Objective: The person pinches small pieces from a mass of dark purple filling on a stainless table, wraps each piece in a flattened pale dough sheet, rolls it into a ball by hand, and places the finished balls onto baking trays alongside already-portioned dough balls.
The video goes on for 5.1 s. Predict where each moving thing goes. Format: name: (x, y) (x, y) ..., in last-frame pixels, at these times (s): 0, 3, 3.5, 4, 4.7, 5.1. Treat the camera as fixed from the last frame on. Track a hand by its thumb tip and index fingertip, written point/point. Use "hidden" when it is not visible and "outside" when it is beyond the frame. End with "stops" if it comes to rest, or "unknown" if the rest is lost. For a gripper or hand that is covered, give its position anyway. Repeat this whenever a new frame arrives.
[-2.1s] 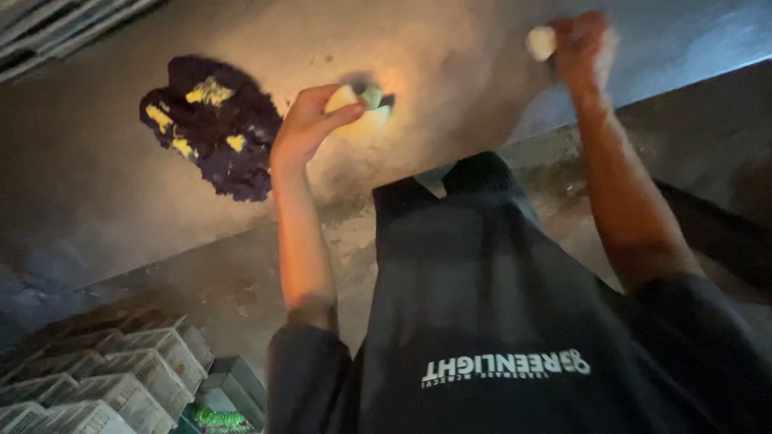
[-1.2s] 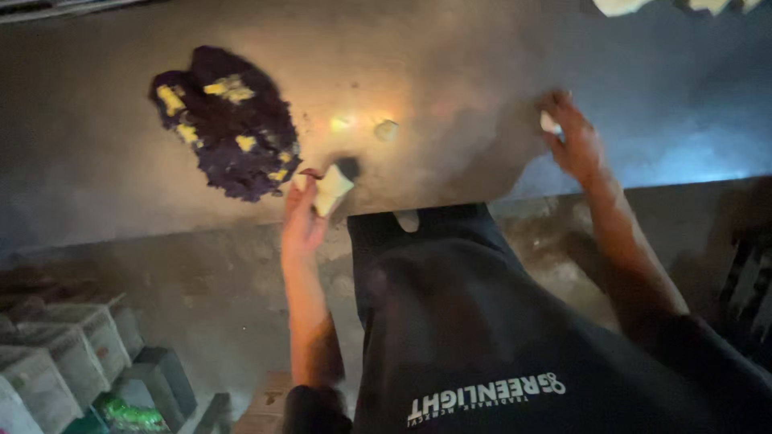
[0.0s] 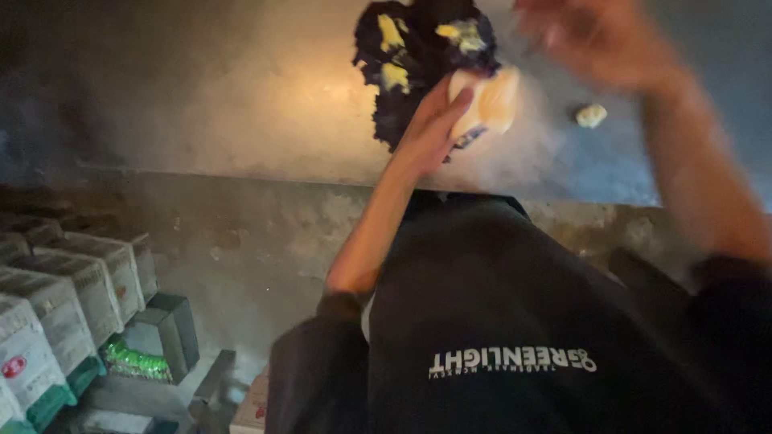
pale dough piece: (486, 100) (431, 173) (392, 145) (424, 64) (621, 113) (595, 133)
left hand: (466, 94)/(474, 74) (410, 178)/(420, 168) (361, 132)/(387, 131) (411, 65)/(418, 50) (611, 120)/(625, 97) (582, 142)/(586, 128)

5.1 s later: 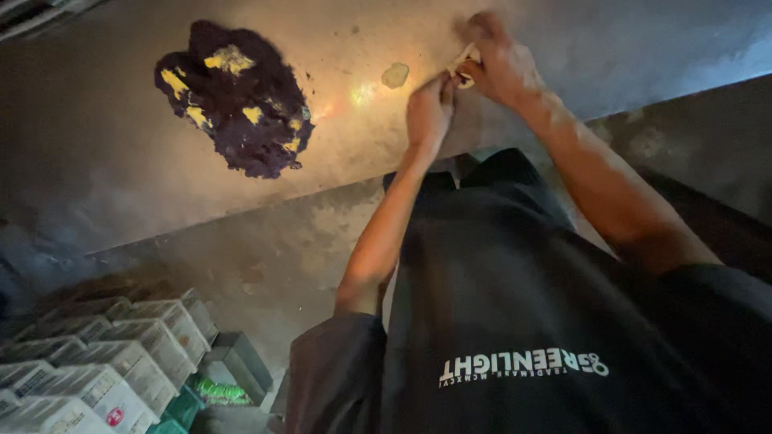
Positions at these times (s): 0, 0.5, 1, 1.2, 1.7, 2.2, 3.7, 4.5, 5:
pale dough piece: (464, 66) (464, 64) (456, 58) (442, 43) (438, 47) (479, 48) (494, 42) (479, 81) hidden
pale dough piece: hidden hidden hidden hidden hidden outside outside outside (257, 148)
left hand: (458, 80)/(457, 64) (455, 77)/(461, 47) (442, 101)/(422, 46) (377, 115)/(373, 83) (374, 132)/(372, 113) (470, 62)/(480, 24) (487, 60)/(472, 13) outside (244, 146)/(260, 132)
right hand: (468, 63)/(467, 31) (469, 60)/(467, 52) (459, 67)/(452, 55) (446, 36)/(452, 29) (444, 50)/(448, 45) (495, 58)/(492, 48) outside (473, 84)/(466, 64) unknown

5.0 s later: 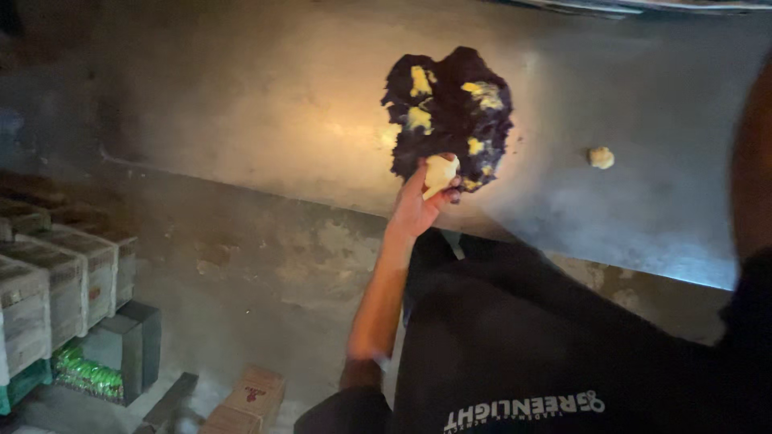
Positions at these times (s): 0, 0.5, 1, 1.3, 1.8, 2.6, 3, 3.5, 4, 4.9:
pale dough piece: (440, 174) (382, 182) (426, 228) (419, 221) (434, 189) (426, 139) (400, 180) (408, 151) (444, 148) (590, 170)
left hand: (422, 164)/(447, 162) (401, 178)/(387, 162) (416, 212)/(420, 204) (419, 213)/(415, 200) (434, 193)/(431, 175) (416, 122)/(427, 126) (398, 175)/(398, 164) (397, 149)/(403, 142) (437, 118)/(446, 139) (576, 174)/(583, 157)

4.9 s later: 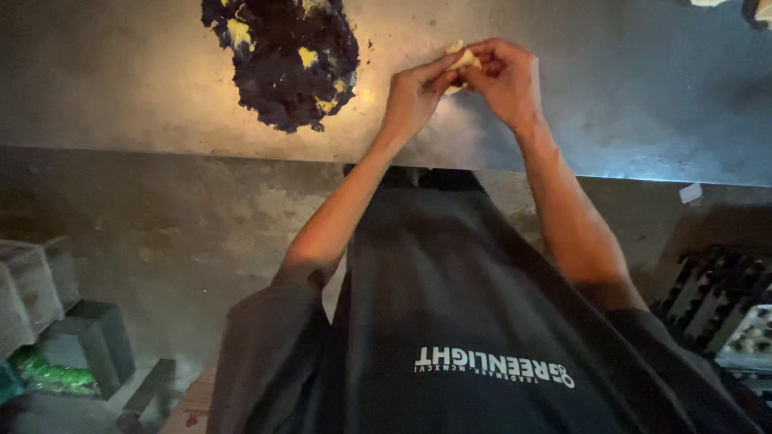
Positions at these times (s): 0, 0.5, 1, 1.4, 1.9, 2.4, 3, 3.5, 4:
pale dough piece: (463, 60) (475, 86) (486, 74) (475, 85) (510, 74) (522, 83) (512, 78) (509, 73) (512, 82)
left hand: (456, 71)/(460, 49) (472, 87)/(476, 65) (482, 74)/(496, 49) (472, 86)/(479, 37) (496, 77)/(511, 55) (521, 82)/(524, 54) (509, 85)/(519, 56) (509, 70)/(515, 47) (516, 73)/(525, 55)
right hand: (468, 70)/(468, 48) (479, 84)/(485, 69) (491, 72)/(491, 63) (480, 69)/(487, 66) (521, 84)/(526, 75) (527, 84)/(529, 78) (508, 79)/(509, 72) (513, 68)/(514, 56) (517, 78)/(522, 72)

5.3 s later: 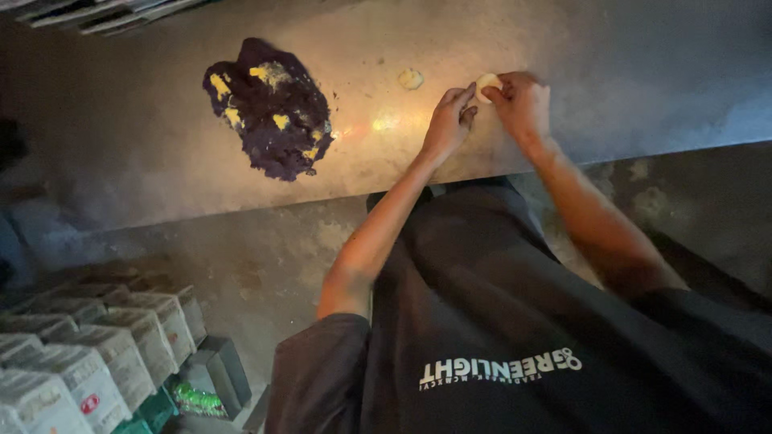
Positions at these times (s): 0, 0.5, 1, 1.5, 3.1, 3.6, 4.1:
pale dough piece: (489, 88) (492, 90) (473, 113) hidden hidden hidden hidden
left hand: (477, 104)/(478, 76) (476, 97)/(486, 80) (412, 120)/(419, 108) (317, 150)/(322, 143) (231, 157)/(232, 151) (234, 197)/(234, 191) (221, 114)/(237, 98)
right hand: (493, 83)/(507, 71) (499, 103)/(501, 88) (462, 128)/(475, 92) (452, 98)/(459, 59) unknown

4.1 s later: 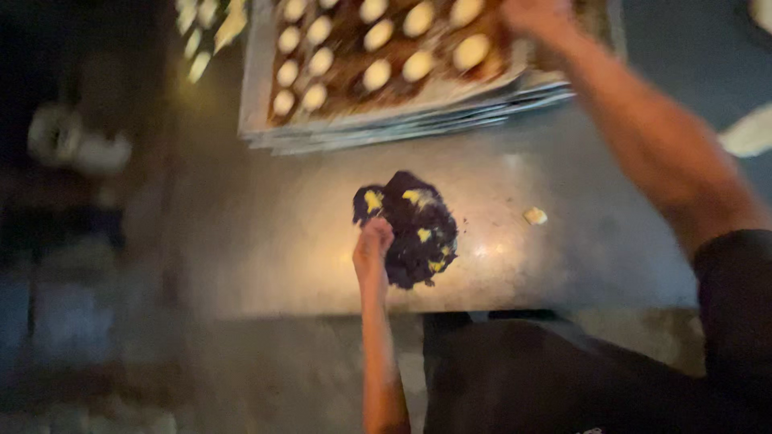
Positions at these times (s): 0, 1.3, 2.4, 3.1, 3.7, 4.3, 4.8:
metal baking tray with dough balls: (380, 54) outside outside outside outside outside outside
left hand: (365, 229)/(375, 219) outside outside outside outside outside outside
right hand: (506, 22)/(519, 15) outside outside outside outside outside outside

